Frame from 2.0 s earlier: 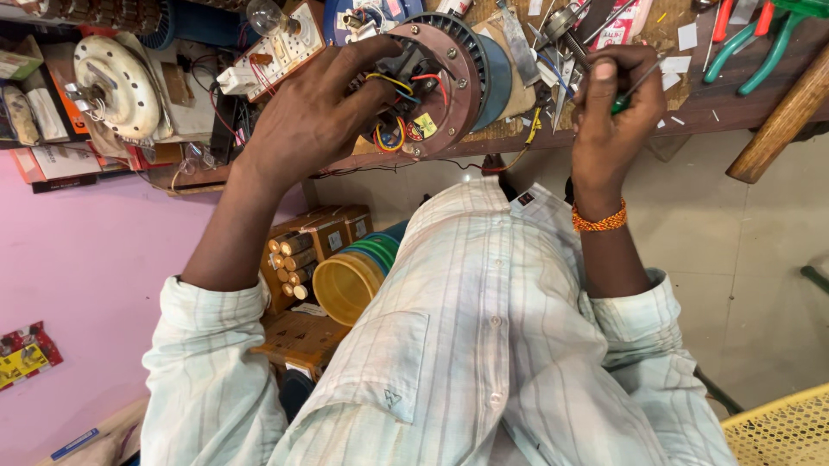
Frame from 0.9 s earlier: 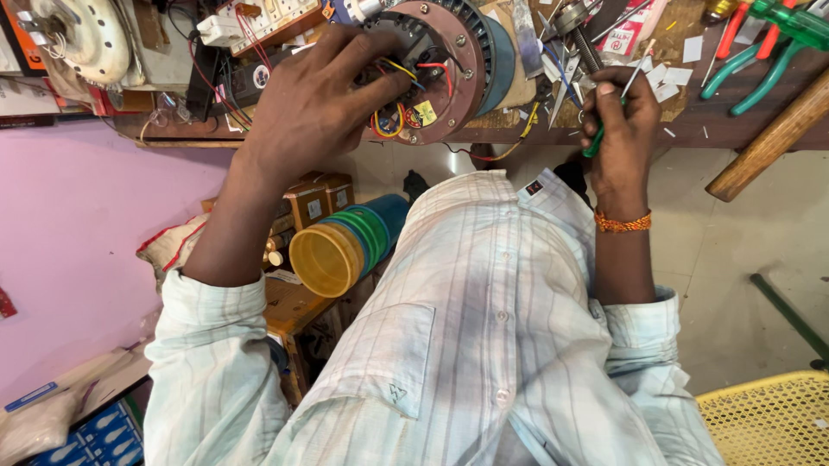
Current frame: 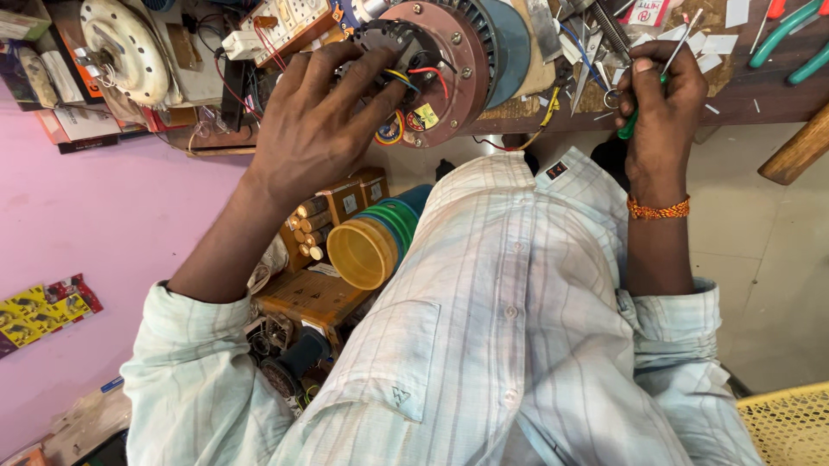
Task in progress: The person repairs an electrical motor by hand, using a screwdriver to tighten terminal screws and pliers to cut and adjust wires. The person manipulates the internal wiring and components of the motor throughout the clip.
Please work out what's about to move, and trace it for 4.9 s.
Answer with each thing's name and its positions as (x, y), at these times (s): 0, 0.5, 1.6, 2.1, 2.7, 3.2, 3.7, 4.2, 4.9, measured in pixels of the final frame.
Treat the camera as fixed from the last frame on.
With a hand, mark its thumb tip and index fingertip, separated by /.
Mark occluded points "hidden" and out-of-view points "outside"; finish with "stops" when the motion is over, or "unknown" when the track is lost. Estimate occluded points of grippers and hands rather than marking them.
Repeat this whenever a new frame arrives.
maroon and black fan motor with coloured wires: (440, 62) (429, 68) (395, 78) (395, 75) (391, 68) (369, 80) (340, 87) (388, 79) (416, 71)
small green-handled screwdriver: (653, 88) (670, 88) (627, 161) (523, 202) (447, 181) (447, 190) (529, 205) (571, 161) (479, 123)
left hand: (371, 112)/(389, 82) (359, 97)/(359, 86) (392, 158)/(380, 150) (415, 159)/(401, 150) (405, 161)/(394, 147) (391, 164)/(384, 157) (364, 147)/(346, 137) (401, 118)/(391, 107) (398, 104)/(393, 102)
right hand: (635, 53)/(636, 50) (655, 47)/(657, 41) (611, 131)/(616, 124) (496, 192)/(502, 174) (434, 162)/(422, 141) (422, 168)/(435, 176) (531, 165)/(563, 155) (582, 148)/(592, 111) (478, 131)/(486, 113)

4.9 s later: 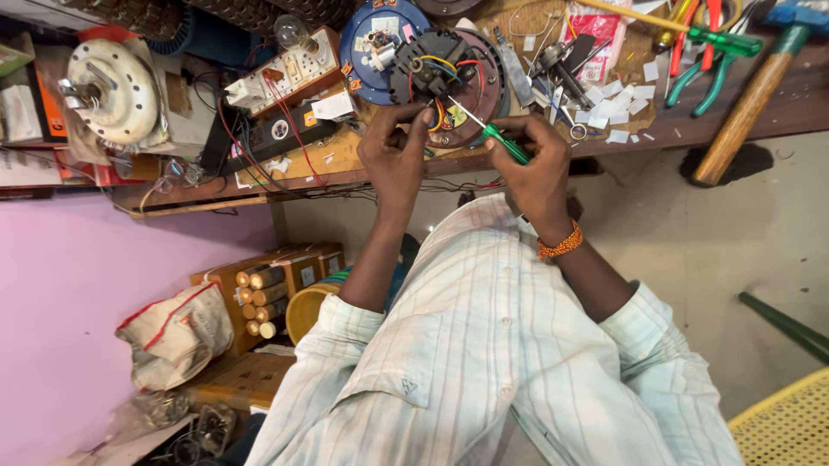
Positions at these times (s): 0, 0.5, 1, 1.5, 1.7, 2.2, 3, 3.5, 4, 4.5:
maroon and black fan motor with coloured wires: (447, 80) (446, 84) (444, 79) (427, 67) (421, 64) (404, 69) (438, 60) (438, 58) (433, 55) (430, 57)
small green-handled screwdriver: (492, 133) (487, 138) (508, 127) (521, 109) (527, 122) (528, 132) (536, 128) (524, 124) (526, 117) (525, 117)
left hand: (429, 108)/(422, 108) (413, 112)/(408, 112) (420, 105)/(411, 98) (429, 109)/(419, 95) (423, 112)/(413, 96) (411, 121)/(402, 103) (440, 120)/(430, 103) (440, 108)/(432, 95) (439, 102)/(430, 91) (437, 101)/(428, 90)
right hand: (492, 139)/(498, 124) (486, 144)/(494, 129) (521, 117)/(505, 130) (517, 114)/(520, 102) (513, 129)/(525, 108) (536, 122)/(524, 127) (544, 118)/(544, 145) (534, 119)/(523, 131) (530, 120)/(533, 111) (529, 131)/(526, 112)

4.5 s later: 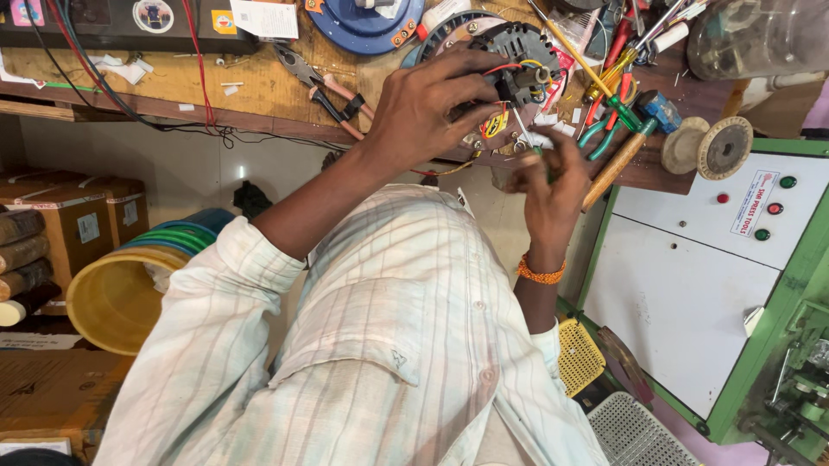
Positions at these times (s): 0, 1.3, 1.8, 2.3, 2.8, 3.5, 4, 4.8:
maroon and black fan motor with coloured wires: (505, 67) (504, 65) (506, 67) (505, 70) (485, 79) (474, 74) stops
small green-handled screwdriver: (530, 145) (537, 141) (539, 148) (539, 160) (527, 135) (519, 168) (515, 164) (532, 183)
left hand: (494, 113)/(488, 98) (492, 112)/(488, 95) (498, 116)/(493, 96) (471, 130)/(491, 93) (455, 135)/(471, 103) (483, 139)/(492, 115) (480, 137)/(490, 119) (489, 143)/(495, 134)
right hand: (530, 159)/(532, 141) (536, 142)/(596, 101) (549, 140)/(530, 162) (525, 146)/(545, 147) (493, 127)/(488, 133) (490, 148)/(487, 148) (482, 146)/(475, 144) (494, 150)/(517, 139)

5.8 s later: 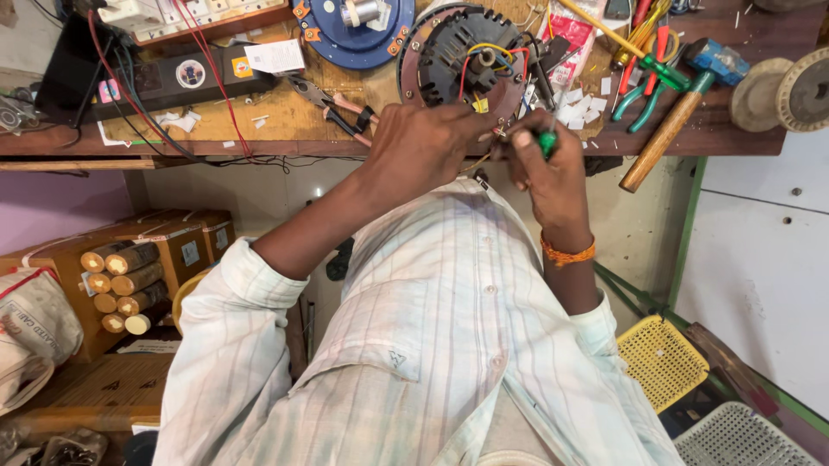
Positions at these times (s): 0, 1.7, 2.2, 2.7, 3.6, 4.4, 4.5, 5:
maroon and black fan motor with coloured wires: (466, 65) (466, 54) (472, 57) (480, 50) (482, 51) (481, 68) (476, 60) (481, 52)
small green-handled screwdriver: (544, 137) (612, 91) stops
pliers with pink and black handles: (330, 105) (370, 138) (594, 172) (567, 124) (565, 121) (563, 197) (568, 188) (590, 139)
left hand: (468, 141)/(492, 121) (477, 115)/(481, 99) (493, 120)/(496, 114) (502, 106)/(501, 100) (501, 117)/(498, 106) (504, 154)/(534, 136) (505, 144)/(533, 121) (520, 113)/(523, 102)
right hand: (514, 134)/(513, 132) (399, 177)/(393, 153) (565, 199)/(566, 186) (586, 154)/(590, 90) (596, 145)/(588, 86) (578, 228)/(556, 226) (579, 221)/(556, 215) (616, 175)/(614, 93)

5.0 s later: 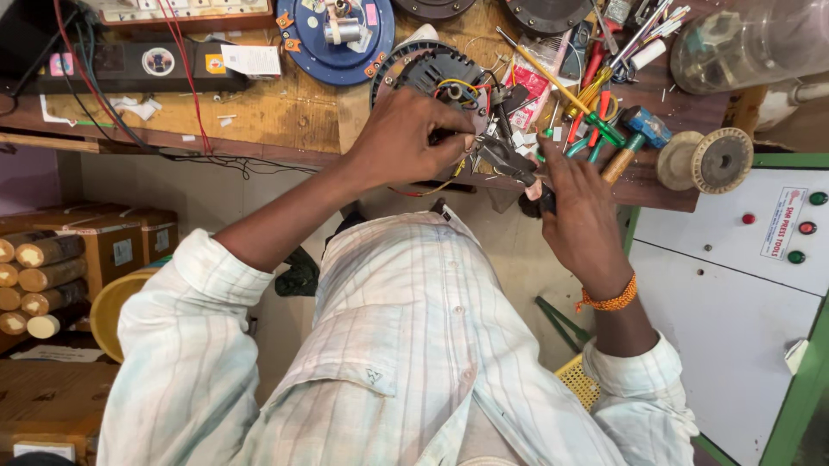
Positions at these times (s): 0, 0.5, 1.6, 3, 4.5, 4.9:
pliers with pink and black handles: (528, 176) (532, 175) (528, 185) (530, 200) (554, 176) (519, 186)
right hand: (550, 211)/(550, 137) (559, 206)/(553, 144) (543, 218)/(546, 152) (525, 230)/(523, 185) (545, 214)/(546, 200) (522, 219)/(521, 165)

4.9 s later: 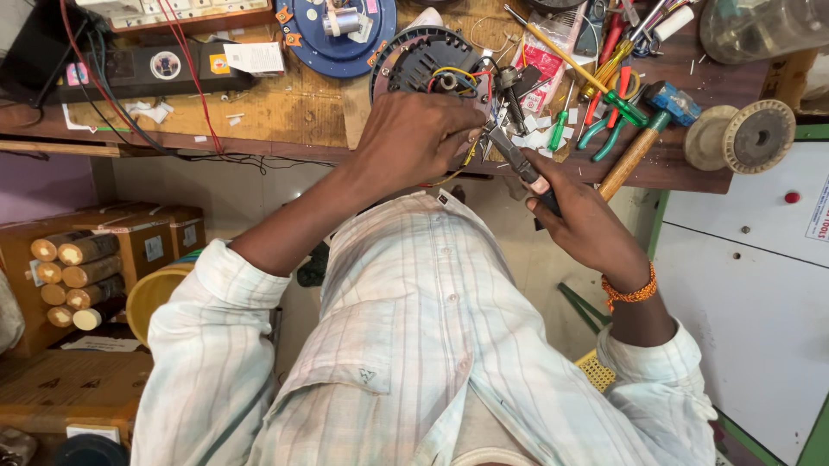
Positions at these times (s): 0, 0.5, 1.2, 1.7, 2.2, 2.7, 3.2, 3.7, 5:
maroon and black fan motor with coloured wires: (431, 71) (431, 86) (434, 91) (430, 90) (430, 89) (435, 88) (437, 86) (445, 85) (436, 79)
pliers with pink and black handles: (530, 173) (517, 216) (554, 109) (516, 48) stops
left hand: (466, 139)/(481, 121) (455, 163)/(478, 152) (427, 111)/(425, 86) (432, 96)/(442, 57) (429, 90)/(413, 66) (433, 114)/(439, 84) (419, 167)/(422, 149) (414, 141)/(424, 135) (454, 138)/(427, 60)
right hand: (531, 209)/(528, 153) (537, 238)/(497, 234) (529, 130)/(567, 81) (529, 59)/(539, 41) (484, 101)/(474, 95) (439, 138)/(446, 128) (419, 164)/(431, 153) (435, 156)/(436, 145) (457, 117)/(453, 113)

